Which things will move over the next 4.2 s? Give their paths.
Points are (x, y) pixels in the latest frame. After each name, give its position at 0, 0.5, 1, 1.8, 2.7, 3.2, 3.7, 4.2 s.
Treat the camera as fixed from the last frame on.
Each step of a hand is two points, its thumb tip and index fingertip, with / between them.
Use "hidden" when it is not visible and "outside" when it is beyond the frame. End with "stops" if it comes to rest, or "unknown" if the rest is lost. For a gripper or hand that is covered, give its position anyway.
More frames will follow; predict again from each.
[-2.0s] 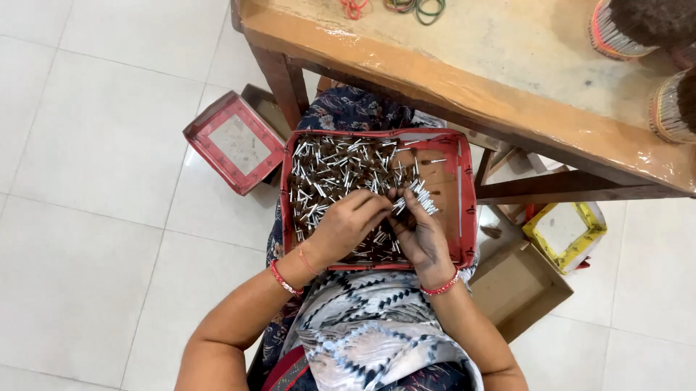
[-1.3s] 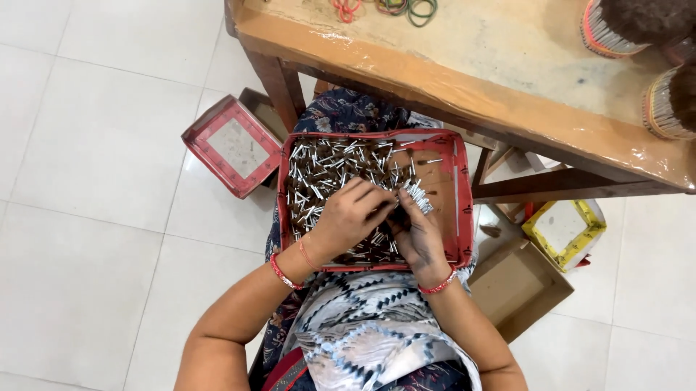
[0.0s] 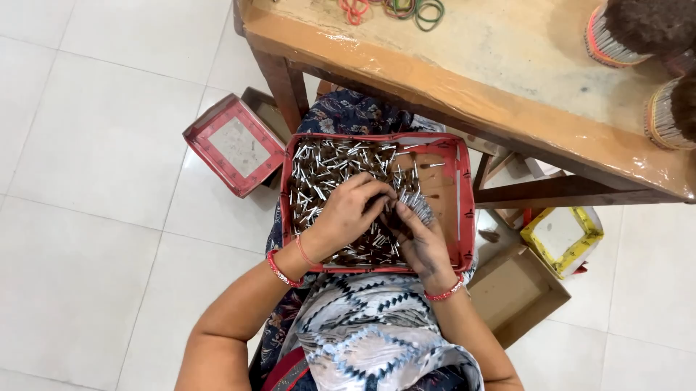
bundle of brown brush tips with silver ferrules: (411, 212) (407, 210) (407, 211) (401, 240) (412, 217) (401, 228) (396, 228) (405, 219)
left hand: (385, 200)/(391, 194) (379, 190)/(379, 176) (389, 221)/(398, 207) (391, 274)/(405, 223) (354, 226)/(355, 209) (371, 227)/(368, 216) (378, 224)/(390, 203) (385, 228)/(392, 212)
right hand: (404, 207)/(399, 197) (398, 210)/(394, 200) (402, 211)/(394, 203) (396, 240)/(391, 227) (404, 213)/(398, 213) (389, 229)/(386, 220) (376, 236)/(379, 218) (408, 217)/(395, 219)

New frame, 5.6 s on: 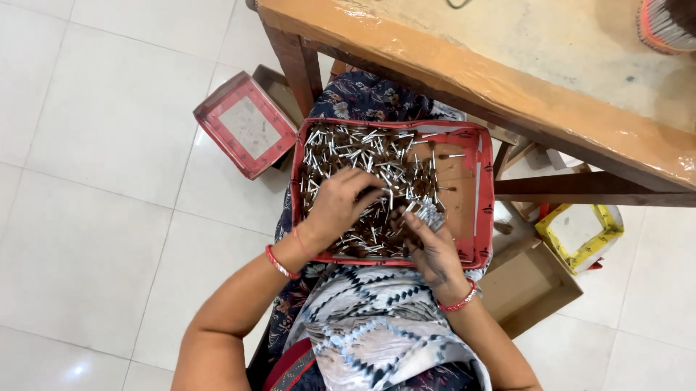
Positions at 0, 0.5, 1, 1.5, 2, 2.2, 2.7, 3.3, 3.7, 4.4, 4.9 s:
bundle of brown brush tips with silver ferrules: (422, 218) (428, 211) (426, 210) (428, 213) (426, 207) (427, 208) (424, 212) (417, 215) (420, 214) (439, 203) (421, 215)
left hand: (380, 193)/(379, 185) (383, 214)/(382, 195) (408, 214)/(415, 202) (383, 206)/(387, 195) (404, 246)/(426, 236) (401, 241)/(422, 226) (396, 204)/(397, 195) (398, 189)/(405, 173) (414, 256)/(434, 189) (413, 226)/(410, 213) (409, 239)/(406, 199)
right hand: (411, 216)/(408, 207) (416, 204)/(411, 198) (425, 204)/(414, 200) (416, 208)/(412, 200) (417, 202)/(407, 204) (418, 204)/(409, 203) (410, 212)/(408, 200) (404, 218)/(403, 205) (405, 217)/(401, 202) (438, 195)/(426, 192) (412, 215)/(407, 203)

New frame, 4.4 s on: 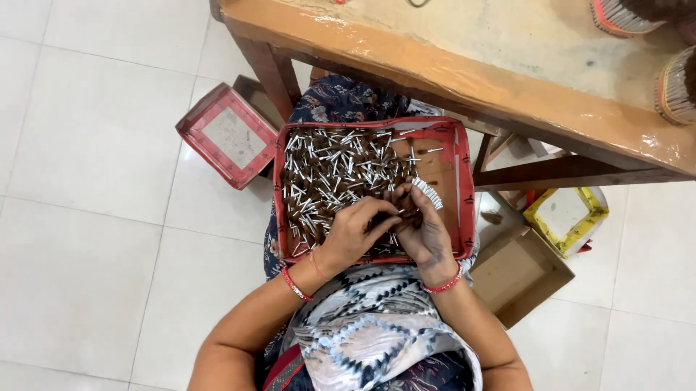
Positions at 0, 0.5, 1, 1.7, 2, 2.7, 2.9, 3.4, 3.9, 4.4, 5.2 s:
bundle of brown brush tips with silver ferrules: (421, 199) (405, 212) (387, 230) (384, 218) (388, 211) (389, 224) (389, 223) (388, 212) (386, 217) (389, 209) (412, 199)
left hand: (395, 223)/(391, 210) (390, 236)/(383, 197) (379, 252)/(392, 209) (341, 197)/(344, 183) (355, 237)/(369, 220) (315, 174)/(313, 161) (325, 178)/(316, 161) (360, 224)/(356, 212) (327, 162)/(334, 154) (353, 229)/(370, 215) (392, 230)/(382, 200)
right hand: (419, 191)/(408, 188) (396, 213)/(390, 201) (388, 237)/(382, 228) (383, 211)/(372, 211) (384, 213)/(378, 209) (376, 224)/(374, 220) (377, 222)/(373, 219) (378, 210)/(374, 203) (374, 217)/(370, 209) (381, 209)/(378, 201) (405, 193)/(397, 191)

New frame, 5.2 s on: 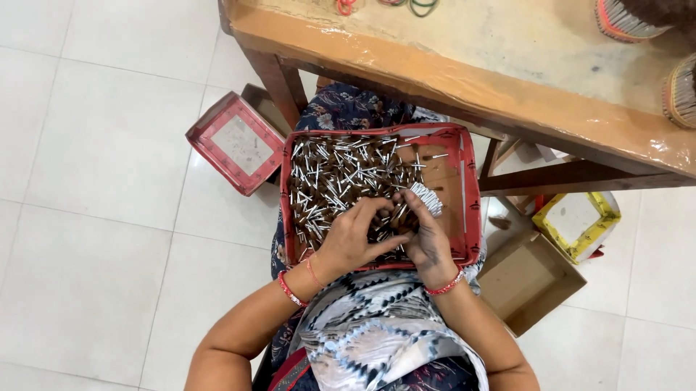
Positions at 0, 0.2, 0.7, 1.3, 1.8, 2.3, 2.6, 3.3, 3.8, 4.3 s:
bundle of brown brush tips with silver ferrules: (420, 203) (421, 204) (414, 205) (410, 208) (405, 216) (407, 237) (403, 222) (421, 208) (415, 212) (411, 219)
left hand: (400, 234)/(389, 205) (394, 221)/(391, 209) (389, 214)/(389, 203) (375, 210)/(381, 201) (394, 246)/(412, 191) (399, 268)/(421, 223) (375, 151)/(378, 138) (403, 211)/(404, 195) (399, 236)/(411, 220) (397, 220)/(402, 199)
right hand: (413, 197)/(404, 195) (416, 198)/(407, 195) (409, 205)/(397, 194) (398, 208)/(394, 198) (392, 221)/(390, 206) (390, 238)/(387, 212) (390, 226)/(390, 218) (412, 202)/(408, 195) (412, 213)/(402, 210) (400, 225)/(398, 207)

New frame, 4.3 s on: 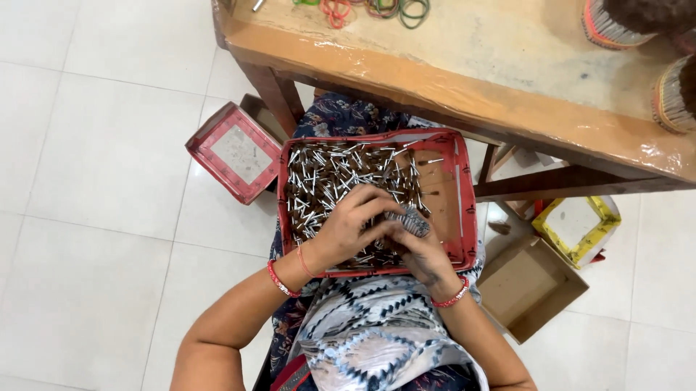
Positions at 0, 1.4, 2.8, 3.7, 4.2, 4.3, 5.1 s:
bundle of brown brush tips with silver ferrules: (408, 223) (402, 220) (400, 221) (399, 234) (390, 235) (390, 235) (406, 217)
left hand: (393, 224)/(398, 203) (379, 240)/(392, 224) (396, 225)/(403, 200) (391, 265)/(415, 216) (331, 160)/(332, 147) (323, 158)/(330, 142) (381, 228)/(375, 205)
right hand: (397, 228)/(395, 211) (399, 218)/(390, 216) (387, 232)/(388, 214) (385, 243)/(381, 226) (380, 244)/(377, 238) (380, 242)/(376, 237) (393, 216)/(393, 208)

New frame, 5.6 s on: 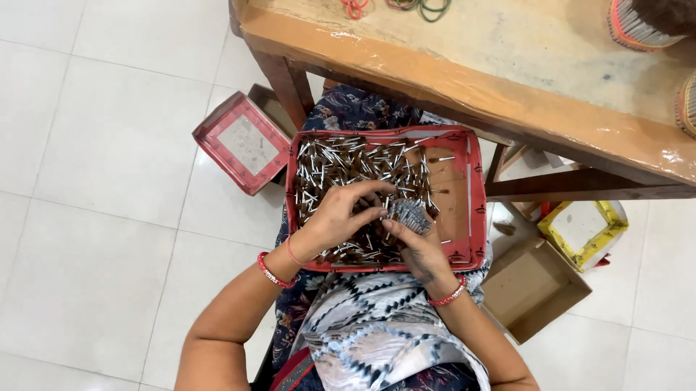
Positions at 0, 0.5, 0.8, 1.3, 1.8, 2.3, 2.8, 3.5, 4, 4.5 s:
bundle of brown brush tips with silver ferrules: (408, 216) (408, 217) (404, 219) (411, 214) (409, 240) (400, 226) (414, 218) (426, 209) (414, 214) (417, 210)
left hand: (382, 210)/(388, 189) (382, 221)/(396, 205) (378, 228)/(403, 210) (394, 237)/(394, 205) (399, 263)/(420, 230) (339, 147)/(342, 133) (360, 171)/(361, 160) (378, 203)/(381, 193) (384, 225)/(398, 212) (388, 227)/(396, 217)
right hand: (391, 223)/(395, 204) (388, 226)/(393, 205) (379, 232)/(391, 208) (402, 220)/(395, 215) (389, 243)/(387, 219) (389, 230)/(387, 223) (403, 217)/(404, 207) (420, 206)/(415, 201) (408, 219)/(395, 214) (408, 215)/(405, 206)

